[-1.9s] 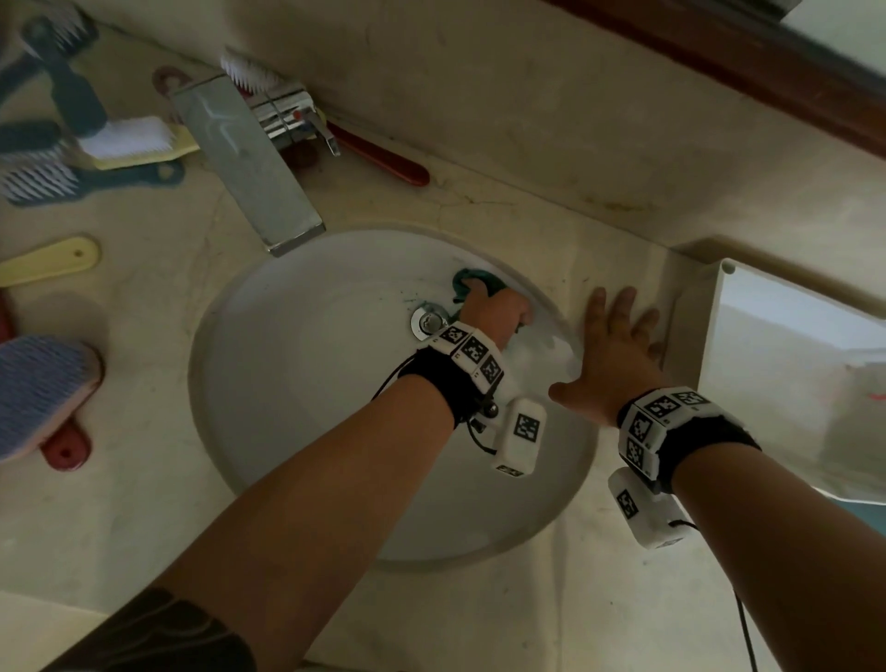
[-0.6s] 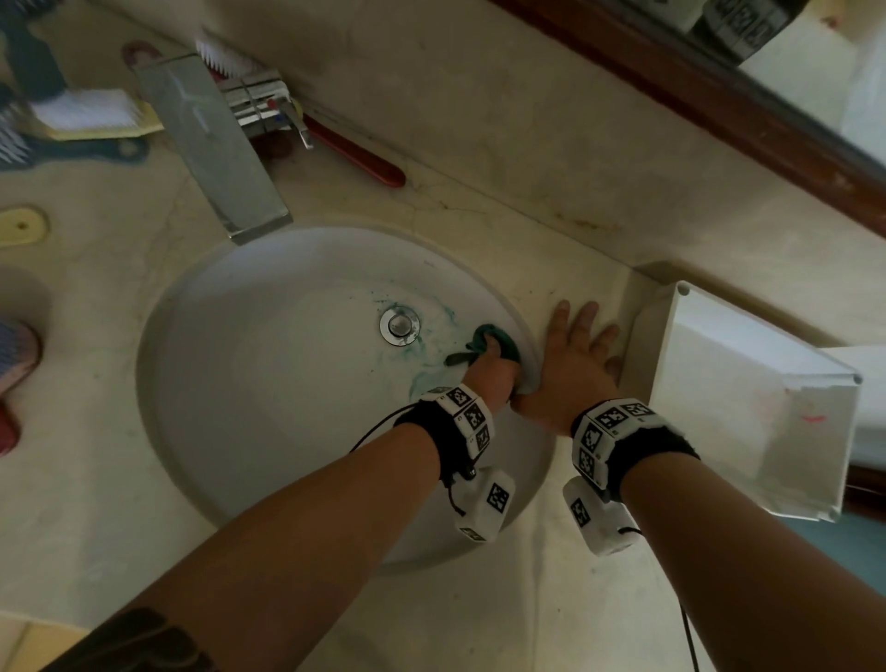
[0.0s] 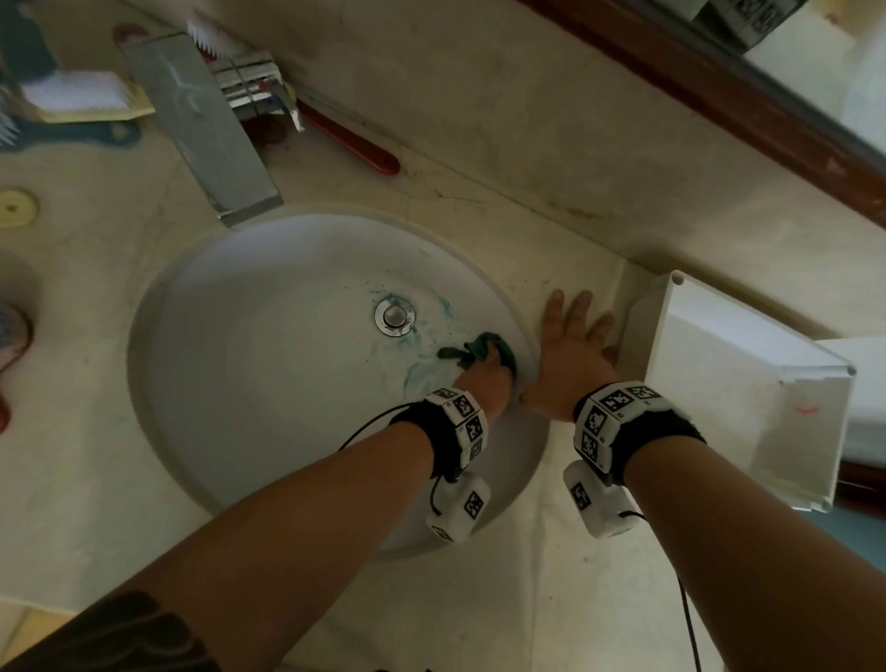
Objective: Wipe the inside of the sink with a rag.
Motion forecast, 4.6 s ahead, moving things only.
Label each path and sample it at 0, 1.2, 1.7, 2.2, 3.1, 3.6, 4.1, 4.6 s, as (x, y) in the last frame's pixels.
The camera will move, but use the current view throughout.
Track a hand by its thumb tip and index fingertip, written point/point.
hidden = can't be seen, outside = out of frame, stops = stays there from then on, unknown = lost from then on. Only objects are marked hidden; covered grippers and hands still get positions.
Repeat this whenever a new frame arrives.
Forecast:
dark green rag: (486, 352) (447, 410) (426, 405) (419, 380) (396, 367) (394, 346) (409, 363) (438, 375)
left hand: (496, 381)/(488, 363) (434, 456)/(459, 415) (395, 450)/(433, 415) (395, 428)/(429, 388) (368, 407)/(406, 367) (371, 403)/(403, 355) (415, 435)/(424, 366) (430, 438)/(455, 382)
right hand: (514, 394)/(558, 296) (544, 400)/(555, 296) (546, 402)/(556, 293) stops

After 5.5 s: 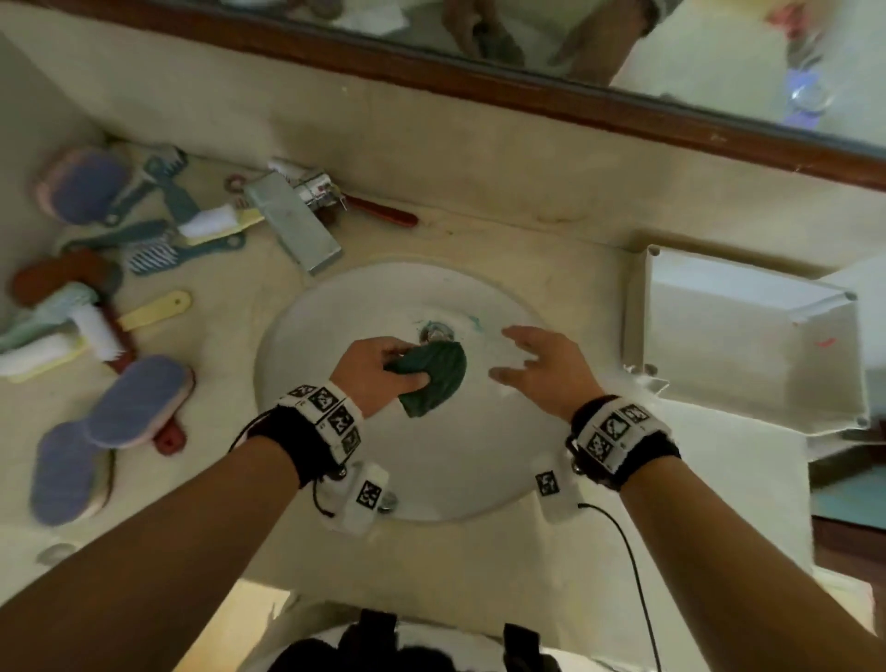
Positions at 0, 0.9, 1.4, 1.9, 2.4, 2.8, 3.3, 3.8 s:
dark green rag: (432, 376) (433, 425) (480, 394) (424, 414) (431, 368) (419, 372) (463, 349) (469, 344)
left hand: (425, 379)/(421, 357) (393, 411)/(377, 384) (255, 428)/(245, 328) (260, 429)/(254, 318) (257, 425)/(256, 311) stops
right hand: (490, 368)/(504, 328) (434, 434)/(428, 390) (481, 410)/(480, 403) (415, 445)/(422, 407) (436, 404)/(422, 364) (415, 410)/(411, 366) (435, 385)/(457, 343) (453, 381)/(465, 337)

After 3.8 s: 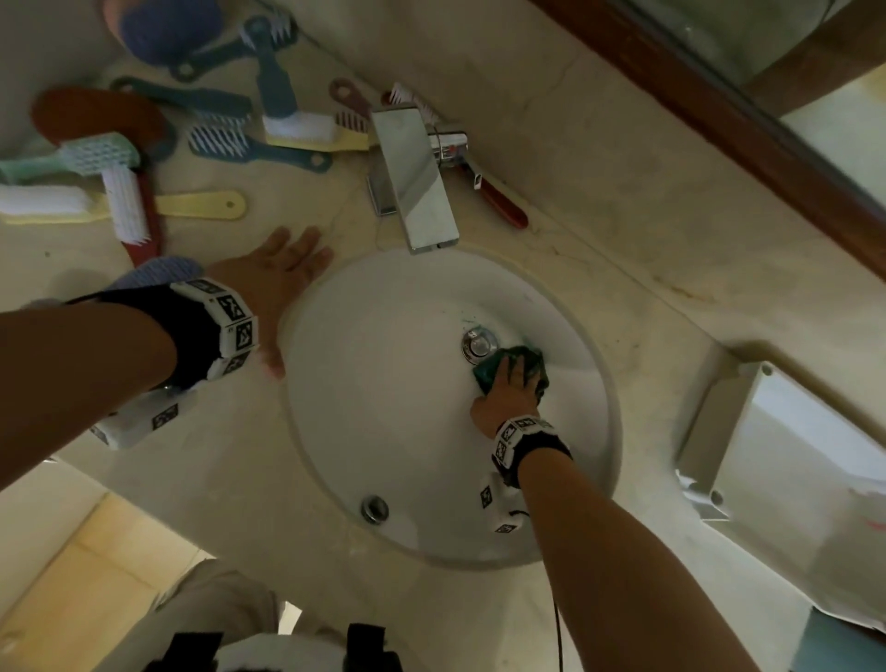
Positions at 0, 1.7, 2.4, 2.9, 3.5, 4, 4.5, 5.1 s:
dark green rag: (512, 370) (524, 337) (525, 339) (508, 316) (418, 302) (423, 306) (439, 294) (464, 342)
right hand: (482, 401)/(510, 359) (523, 345)/(529, 353) (514, 338)/(516, 345) (498, 318)/(498, 325) (405, 334)/(416, 294) (414, 348)/(417, 301) (433, 322)/(444, 278) (446, 368)/(459, 337)

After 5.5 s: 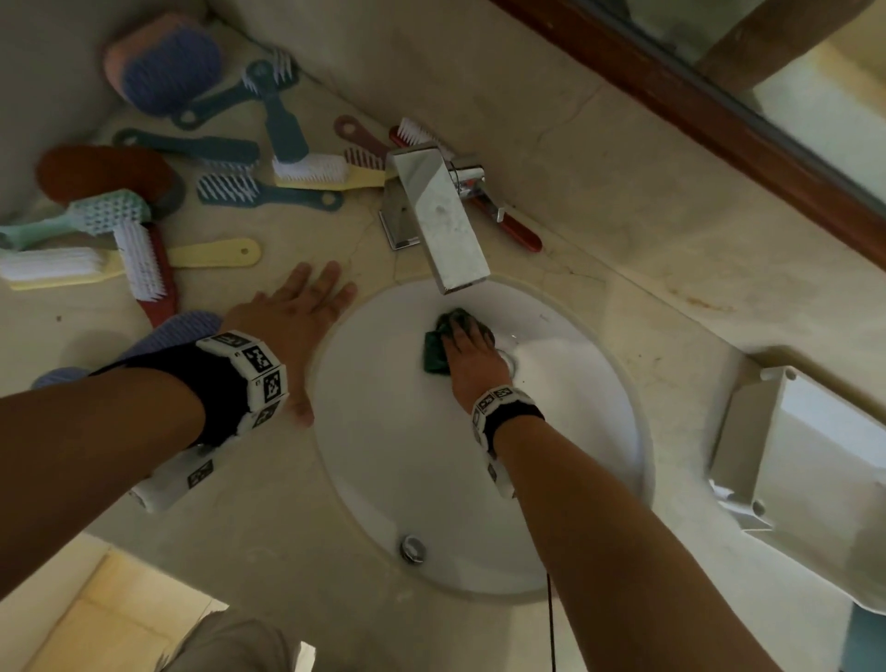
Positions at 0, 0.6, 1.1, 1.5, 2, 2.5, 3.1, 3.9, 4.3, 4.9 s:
dark green rag: (454, 341) (533, 383) (461, 347) (490, 391) (488, 407) (522, 375) (432, 411) (431, 361) (494, 379) (510, 388)
right hand: (459, 365)/(449, 327) (536, 398)/(543, 377) (449, 370)/(458, 335) (496, 408)/(493, 379) (468, 445)/(490, 412) (544, 389)/(541, 378) (423, 437)/(424, 410) (433, 403)/(413, 362) (496, 417)/(484, 374) (493, 423)/(518, 387)

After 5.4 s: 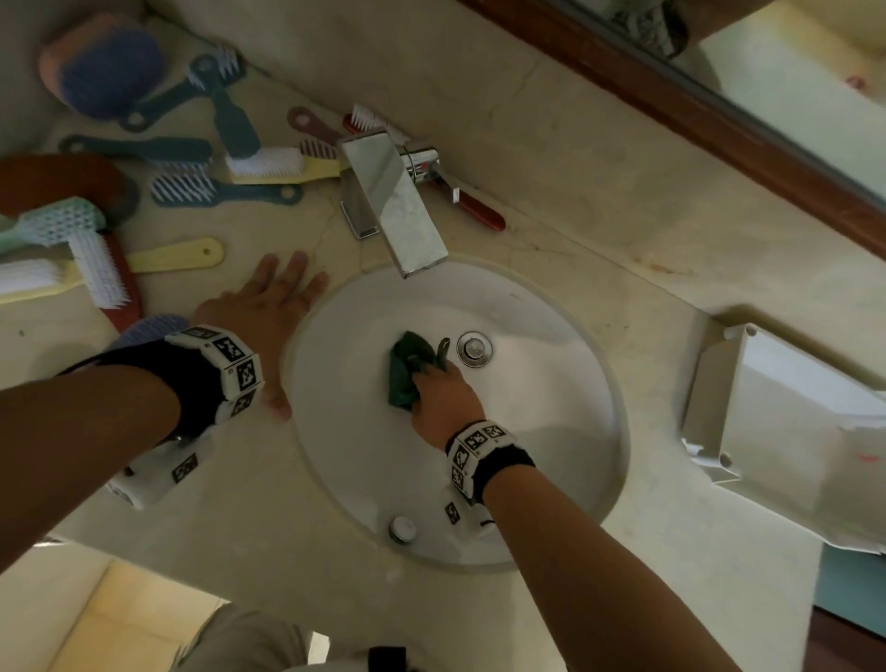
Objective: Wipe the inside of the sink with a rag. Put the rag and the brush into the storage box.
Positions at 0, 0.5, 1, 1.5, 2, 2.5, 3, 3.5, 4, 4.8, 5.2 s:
dark green rag: (413, 366) (393, 332) (481, 352) (410, 365) (328, 359) (463, 390) (499, 422) (490, 351) (484, 333) (495, 322) (352, 291)
left hand: (290, 423)/(323, 271) (288, 422)/(322, 271) (286, 422)/(321, 275) (285, 418)/(321, 274) (285, 418)/(319, 271) (281, 424)/(321, 273) (284, 427)/(323, 272) (286, 425)/(326, 274) (282, 425)/(321, 276) (312, 385)/(302, 301) (91, 392)/(65, 350)
right hand: (420, 402)/(413, 378) (401, 380)/(387, 343) (462, 391)/(472, 376) (409, 364)/(418, 356) (319, 379)/(318, 357) (459, 428)/(461, 399) (491, 450)/(495, 434) (461, 372)/(485, 361) (486, 336)/(496, 333) (496, 330)/(505, 315) (350, 294)/(367, 270)

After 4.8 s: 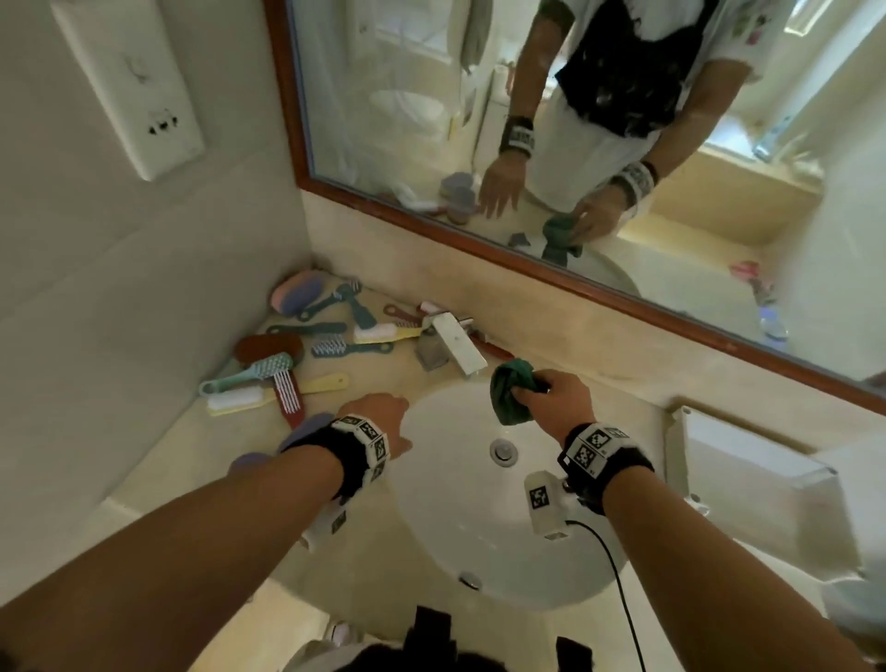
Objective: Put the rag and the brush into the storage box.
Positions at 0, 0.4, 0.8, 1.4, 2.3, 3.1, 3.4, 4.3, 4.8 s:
dark green rag: (514, 389) (446, 372) (361, 368) (330, 372) (358, 333) outside outside (723, 436) (704, 436)
mint green scrub brush: (251, 373) (251, 373) (251, 373) (251, 364) (275, 317) (684, 288) (791, 385) (663, 402) (666, 408)
left hand: (414, 437)/(403, 393) (326, 425)/(303, 412) (242, 410)/(229, 404) (224, 379)/(223, 355) (253, 337)/(256, 336) (646, 317)/(631, 336) (757, 415)/(752, 424) (658, 422)/(660, 417) (667, 427)/(662, 421)
right hand: (515, 392)/(518, 386) (447, 369)/(451, 361) (367, 363)/(373, 354) (340, 374)/(354, 365) (372, 334)/(379, 324) outside/(881, 346) outside (720, 439)/(727, 435) (706, 438)/(707, 428)

